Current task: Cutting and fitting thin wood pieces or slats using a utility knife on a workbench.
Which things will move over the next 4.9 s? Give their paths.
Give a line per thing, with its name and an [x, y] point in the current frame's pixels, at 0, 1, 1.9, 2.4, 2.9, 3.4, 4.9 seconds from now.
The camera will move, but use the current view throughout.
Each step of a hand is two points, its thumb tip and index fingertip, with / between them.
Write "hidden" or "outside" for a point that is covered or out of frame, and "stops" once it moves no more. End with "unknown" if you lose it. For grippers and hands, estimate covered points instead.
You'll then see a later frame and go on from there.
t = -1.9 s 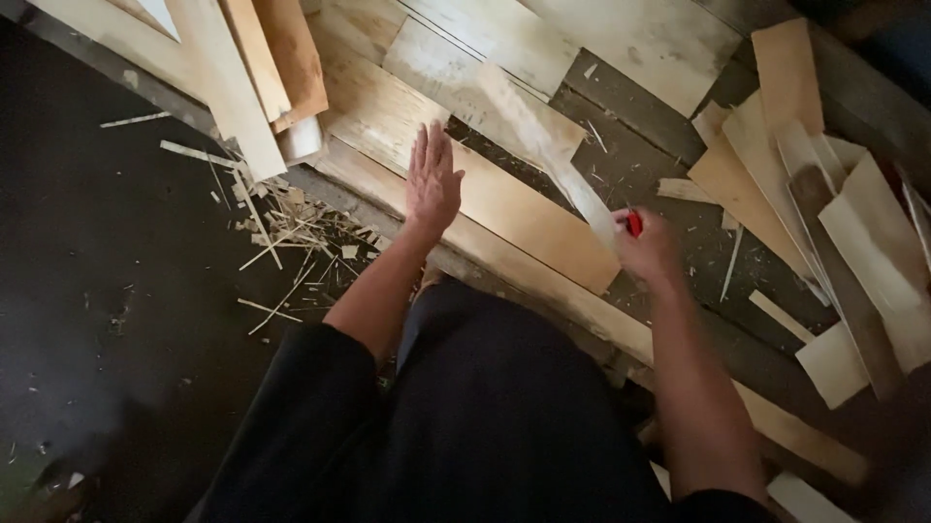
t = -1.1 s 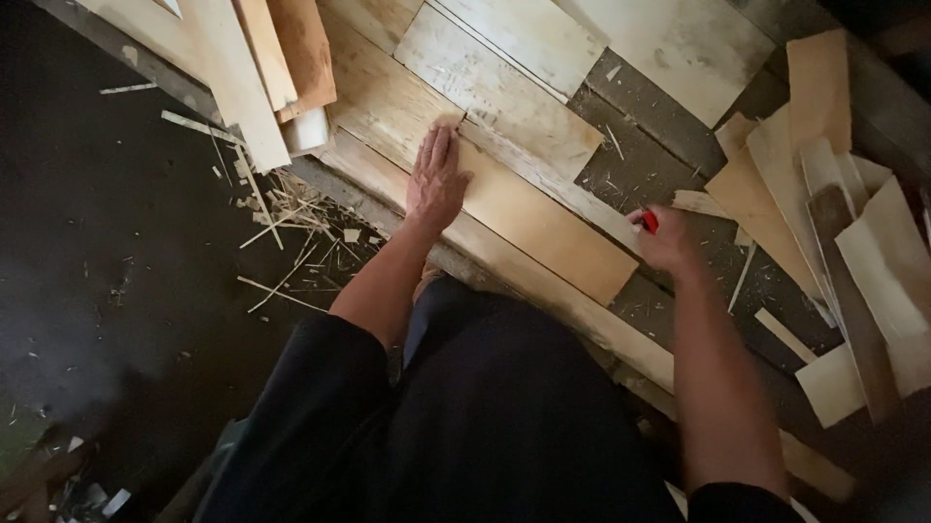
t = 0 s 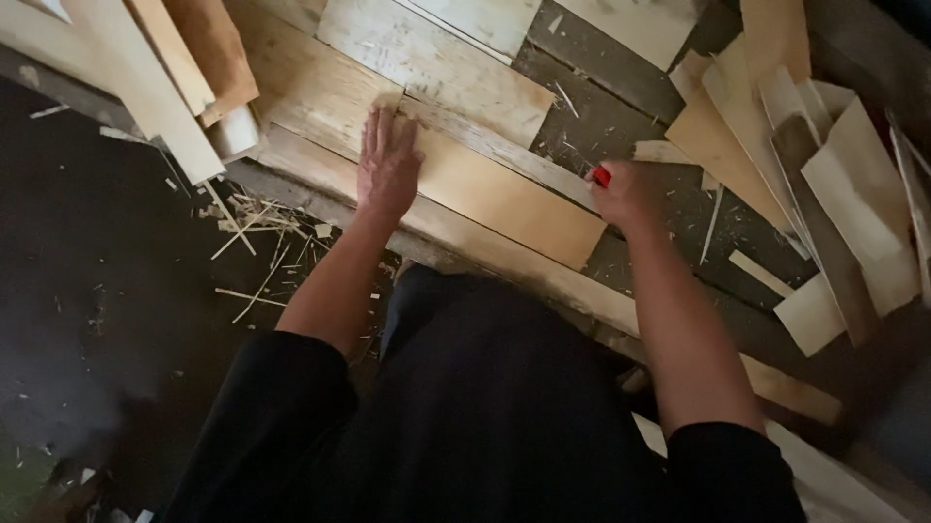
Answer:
narrow pale wood strip: [509, 155] [500, 150] [520, 153] [522, 156] [518, 155] [528, 159] [517, 156]
red utility knife: [601, 176] [585, 182] [581, 186] [575, 185] [578, 185] [644, 194] [578, 196]
right hand: [588, 186]/[593, 180] [576, 191]/[588, 175] [572, 198]/[573, 163] [567, 195]/[568, 164] [565, 198]/[569, 164] [629, 202]/[638, 194] [567, 200]/[573, 175]

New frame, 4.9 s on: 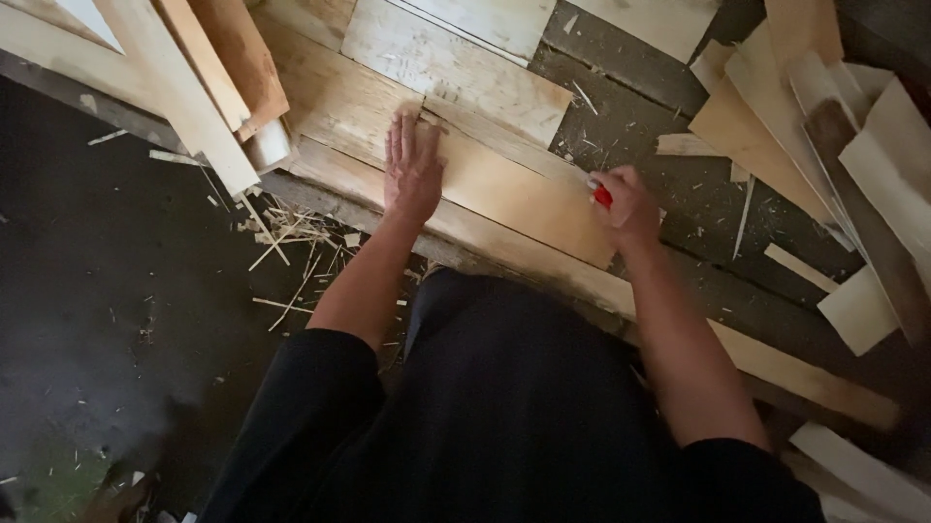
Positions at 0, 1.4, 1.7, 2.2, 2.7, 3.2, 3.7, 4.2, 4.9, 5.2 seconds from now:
red utility knife: [602, 196] [592, 211] [613, 192] [614, 204] [583, 208] [581, 210] [582, 206] [629, 232] [652, 249] [630, 241]
left hand: [441, 160]/[436, 118] [439, 156]/[434, 110] [439, 156]/[431, 111] [439, 154]/[432, 112] [441, 155]/[434, 112] [447, 161]/[439, 121] [529, 206]/[559, 182] [553, 216]/[576, 189] [580, 233]/[608, 207] [579, 235]/[606, 208]
right hand: [590, 201]/[595, 176] [588, 224]/[602, 181] [612, 199]/[617, 171] [607, 203]/[616, 176] [574, 211]/[592, 178] [573, 211]/[587, 182] [575, 212]/[587, 182] [615, 229]/[639, 206] [637, 242]/[654, 229] [620, 247]/[644, 227]

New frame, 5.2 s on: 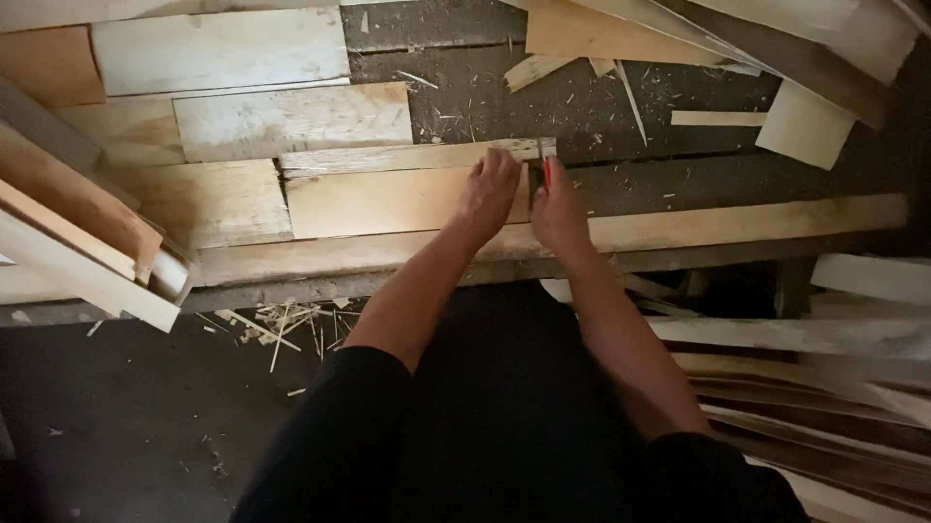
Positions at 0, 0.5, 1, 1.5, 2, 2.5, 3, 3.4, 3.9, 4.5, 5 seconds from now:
right hand: [540, 187]/[553, 155] [523, 189]/[543, 151] [532, 191]/[545, 152] [527, 192]/[545, 154] [520, 188]/[543, 154] [528, 196]/[542, 160] [535, 206]/[541, 172] [542, 208]/[552, 174] [523, 184]/[542, 153] [524, 182]/[542, 153] [537, 204]/[542, 166]

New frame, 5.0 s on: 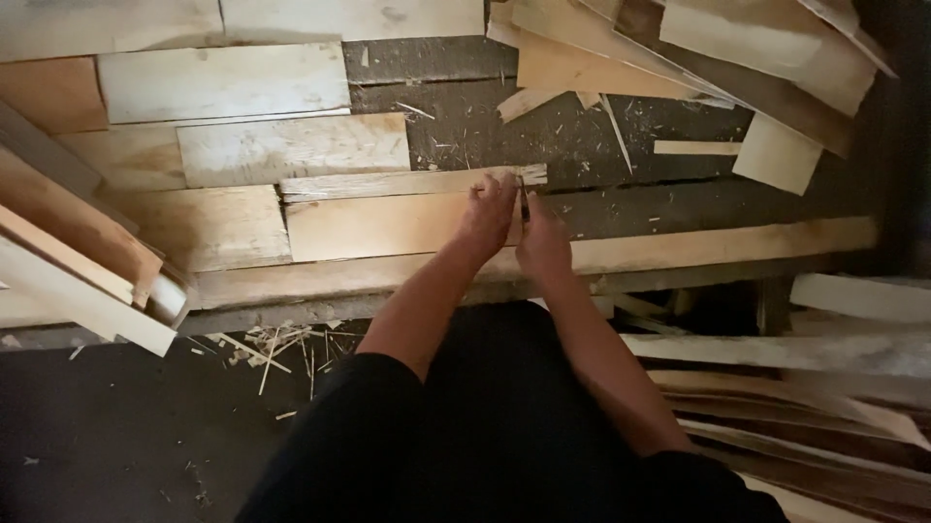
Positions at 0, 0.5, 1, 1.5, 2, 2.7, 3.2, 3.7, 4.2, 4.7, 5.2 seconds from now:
red utility knife: [525, 205] [555, 206] [559, 153] [568, 149] [639, 142] [623, 167] stops
small wood offcut bits: hidden hidden [534, 171] [540, 170] [599, 165] stops
left hand: [501, 221]/[511, 180] [499, 217]/[510, 179] [499, 216]/[511, 181] [501, 216]/[512, 179] [450, 219]/[449, 186] [373, 247]/[318, 234] [376, 248]/[319, 234] [400, 219]/[350, 191] [386, 202]/[321, 179] [385, 205]/[328, 185] [387, 207]/[332, 184]
right hand: [528, 229]/[533, 193] [542, 226]/[550, 188] [542, 160]/[546, 153] [551, 170]/[557, 171] [611, 172]/[624, 137] [535, 203]/[536, 201] [538, 201]/[544, 194] [534, 176]/[525, 151] stops

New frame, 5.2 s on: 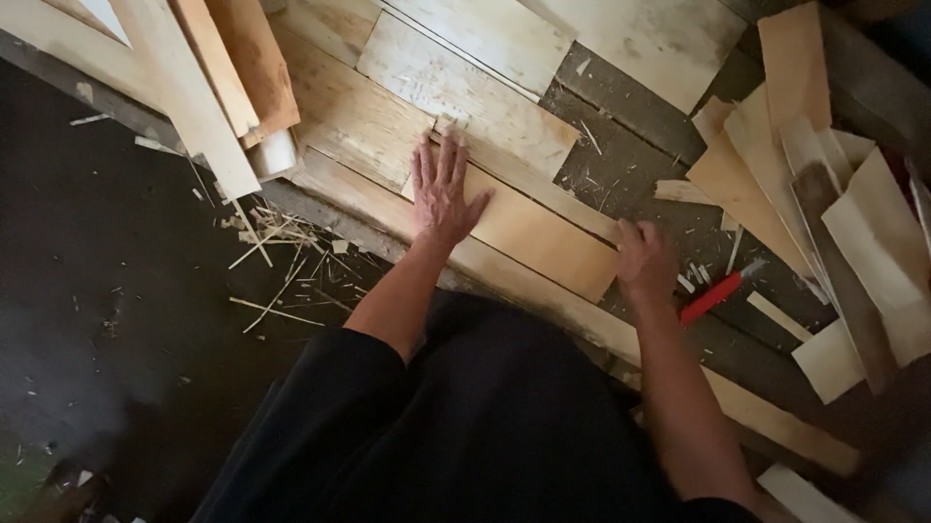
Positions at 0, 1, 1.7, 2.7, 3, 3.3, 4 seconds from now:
narrow pale wood strip: [527, 180] [569, 168] [539, 189] [539, 191] [532, 187] stops
left hand: [492, 190]/[459, 139] [491, 187]/[446, 143] [484, 187]/[448, 153] [486, 186]/[443, 141] [486, 188]/[452, 146] [486, 189]/[452, 149] [483, 189]/[444, 151]
right hand: [619, 246]/[623, 220] [654, 232]/[660, 228] [625, 250]/[638, 224] [624, 252]/[633, 228] [621, 250]/[628, 223] stops

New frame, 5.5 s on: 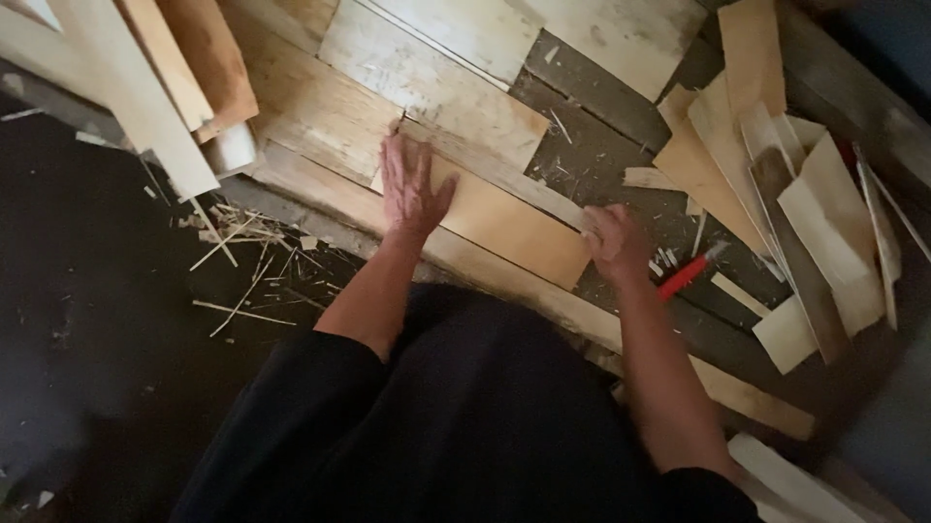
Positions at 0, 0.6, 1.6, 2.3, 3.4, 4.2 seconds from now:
narrow pale wood strip: [498, 171] [502, 176] [515, 172] [628, 113] [619, 125] [619, 125]
wide tan veneer piece: [484, 215] [484, 215] [484, 215] [484, 215] [484, 215] [467, 203]
left hand: [456, 176]/[427, 138] [455, 176]/[428, 137] [457, 172]/[416, 135] [457, 175]/[420, 139] [410, 219]/[385, 195] [443, 251]/[433, 223]
right hand: [586, 234]/[589, 209] [594, 240]/[606, 218] [616, 232]/[622, 208] [670, 228]/[680, 214] [643, 272]/[662, 263] [532, 258]/[549, 211]

